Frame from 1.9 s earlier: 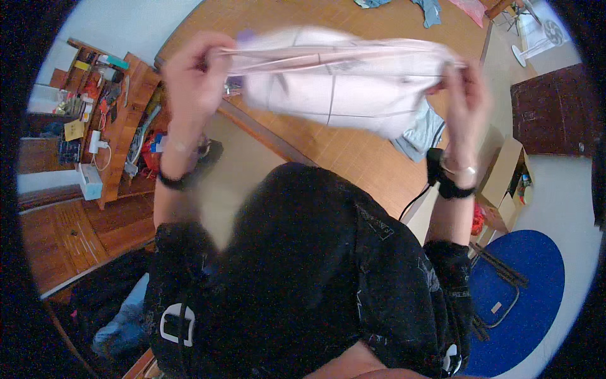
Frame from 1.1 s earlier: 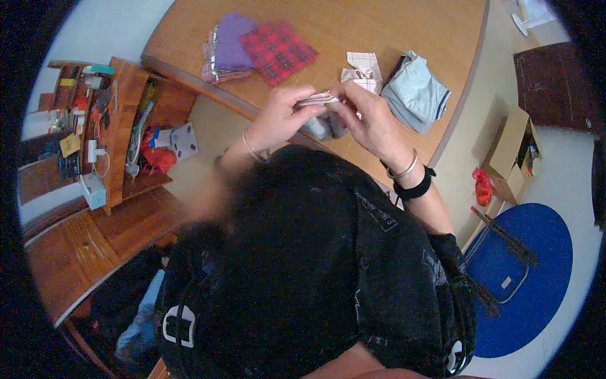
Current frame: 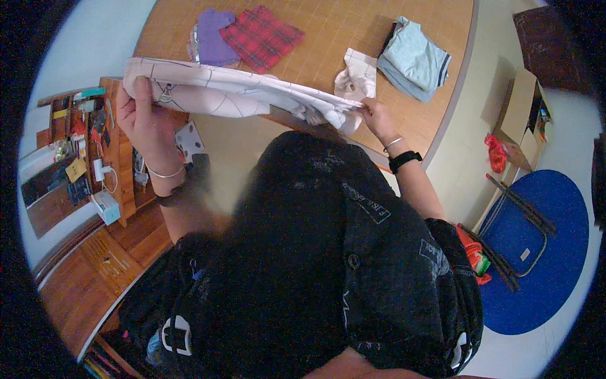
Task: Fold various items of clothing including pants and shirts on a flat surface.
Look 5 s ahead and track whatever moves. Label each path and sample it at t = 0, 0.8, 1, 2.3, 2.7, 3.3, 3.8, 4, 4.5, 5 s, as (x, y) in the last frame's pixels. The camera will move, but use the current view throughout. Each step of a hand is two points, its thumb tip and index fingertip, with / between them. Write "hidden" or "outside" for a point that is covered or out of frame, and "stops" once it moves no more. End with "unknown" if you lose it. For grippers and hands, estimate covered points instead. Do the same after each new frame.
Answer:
pale pink checked shirt: (260, 95) (271, 87) (271, 82) (312, 96) (310, 94) (313, 104) (316, 107) (315, 108) (314, 103) (312, 95)
left hand: (140, 81)/(142, 71) (123, 82)/(125, 71) (123, 82)/(125, 73) (312, 95)/(313, 87) (305, 91)/(306, 84) (317, 129)/(316, 125) (323, 139)/(324, 133) (324, 139)/(324, 134) (318, 130)/(319, 124) (309, 115)/(307, 108)
right hand: (360, 110)/(361, 106) (409, 105)/(411, 104) (410, 95)/(412, 96) (348, 111)/(348, 106) (370, 106)/(371, 104) (370, 133)/(373, 131) (371, 131)/(374, 130) (370, 131)/(374, 131) (372, 130)/(372, 128) (372, 123)/(373, 120)

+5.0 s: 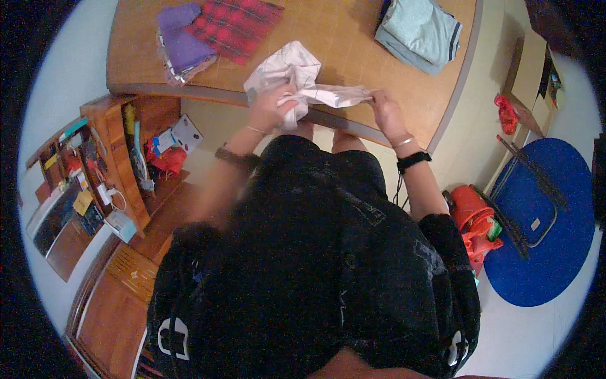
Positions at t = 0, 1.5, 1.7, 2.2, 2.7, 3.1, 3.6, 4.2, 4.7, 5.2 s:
pale pink checked shirt: (298, 81) (256, 126) (247, 100) (244, 13) (300, 63) (297, 67) (302, 65) (309, 64) (317, 65) (331, 80)
left hand: (298, 104)/(295, 95) (97, 122)/(98, 120) (85, 88)/(86, 87) (159, 117)/(159, 108) (275, 131)/(280, 127) (287, 140)/(289, 138) (290, 144)/(294, 142) (294, 138)/(293, 133) (298, 136)/(296, 132) (289, 145)/(294, 139)
right hand: (369, 102)/(370, 98) (532, 74)/(529, 67) unknown

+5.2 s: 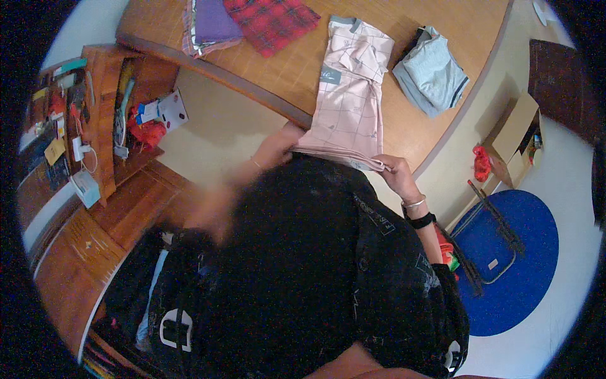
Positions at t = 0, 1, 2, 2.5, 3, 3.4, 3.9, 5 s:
pale pink checked shirt: (348, 95) (351, 87) (352, 87) (356, 59) (357, 72) (428, 63) (451, 62) (451, 62)
red plaid shirt: (272, 21) (272, 21) (272, 21) (272, 21) (272, 21) (272, 21) (272, 21) outside
left hand: (290, 148)/(297, 143) (305, 103)/(302, 92) (313, 115)/(309, 119) (311, 33)/(312, 35) (338, 66)/(334, 63) (411, 46)/(409, 42) (400, 66)/(392, 52) (287, 21)/(284, 17)
right hand: (373, 169)/(369, 161) (375, 129)/(381, 127) (391, 131)/(392, 132) (399, 78)/(402, 77) (375, 86)/(377, 85) (448, 89)/(447, 85) (465, 83)/(477, 77) (415, 79)/(415, 72)

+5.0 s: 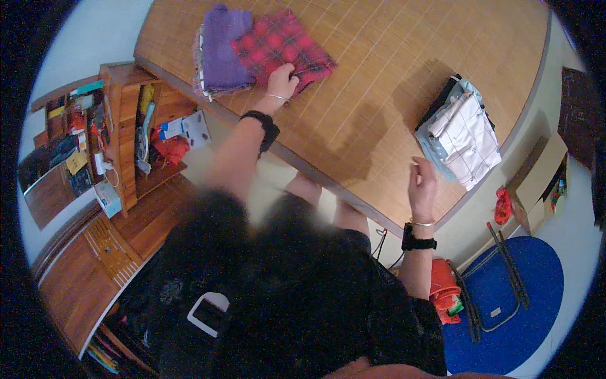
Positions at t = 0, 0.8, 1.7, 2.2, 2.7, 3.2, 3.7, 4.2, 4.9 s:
red plaid shirt: (283, 53) (314, 113) (319, 134) (318, 129) (334, 116) (328, 112) (332, 113) (345, 116) (353, 122)
left hand: (291, 78)/(289, 72) (286, 148)/(294, 131) (272, 162)/(299, 149) (223, 114)/(224, 96) (365, 201)/(361, 174) (339, 168)/(349, 155) (296, 139)/(292, 133) (298, 160)/(293, 138) (265, 147)/(276, 145)
right hand: (418, 166)/(420, 158) (356, 153)/(358, 144) (331, 178)/(329, 159) (382, 178)/(382, 165) (369, 191)/(377, 170) (356, 185)/(366, 166) (365, 180)/(370, 177) (403, 174)/(407, 170) (436, 177)/(439, 175)

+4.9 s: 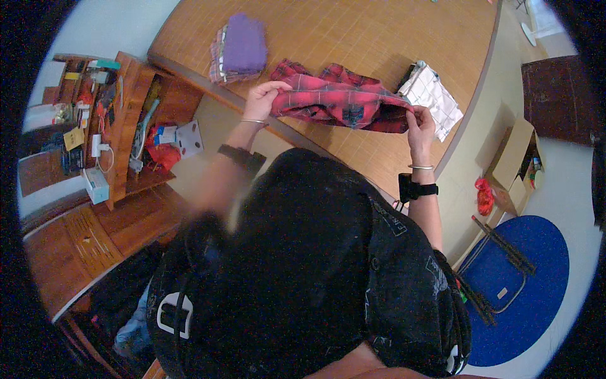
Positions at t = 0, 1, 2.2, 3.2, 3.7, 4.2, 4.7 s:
red plaid shirt: (339, 99) (336, 100) (334, 101) (331, 106) outside (335, 8) (311, 81)
left hand: (279, 91)/(288, 88) (282, 95)/(291, 88) (294, 114)/(293, 97) (284, 101)/(282, 100) unknown
right hand: (408, 112)/(410, 110) (407, 114)/(409, 111) (405, 114)/(406, 111) (403, 126)/(402, 124) unknown

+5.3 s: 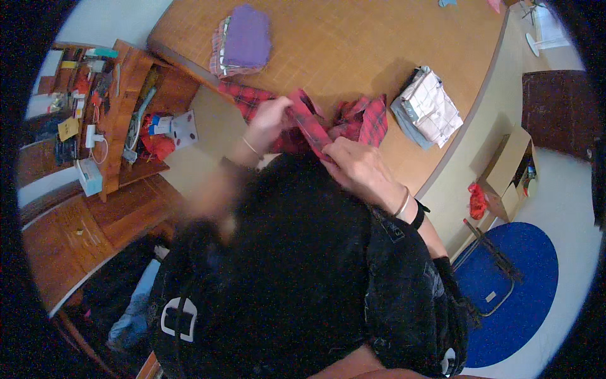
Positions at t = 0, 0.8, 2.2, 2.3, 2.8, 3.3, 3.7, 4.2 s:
red plaid shirt: (312, 125) (332, 71) (286, 64) (279, 63) (258, 81) (254, 94) (246, 87) (261, 91)
left hand: (300, 112)/(305, 113) outside outside outside (72, 46)/(121, 6) (83, 48)/(140, 7) (83, 35)/outside (95, 41)/outside
right hand: (331, 163)/(329, 155) (343, 145)/(346, 137) (348, 139)/(357, 122) (347, 139)/(353, 122) (353, 149)/(353, 138) (351, 160)/(349, 153) (348, 158)/(345, 149) (341, 115)/(343, 111)

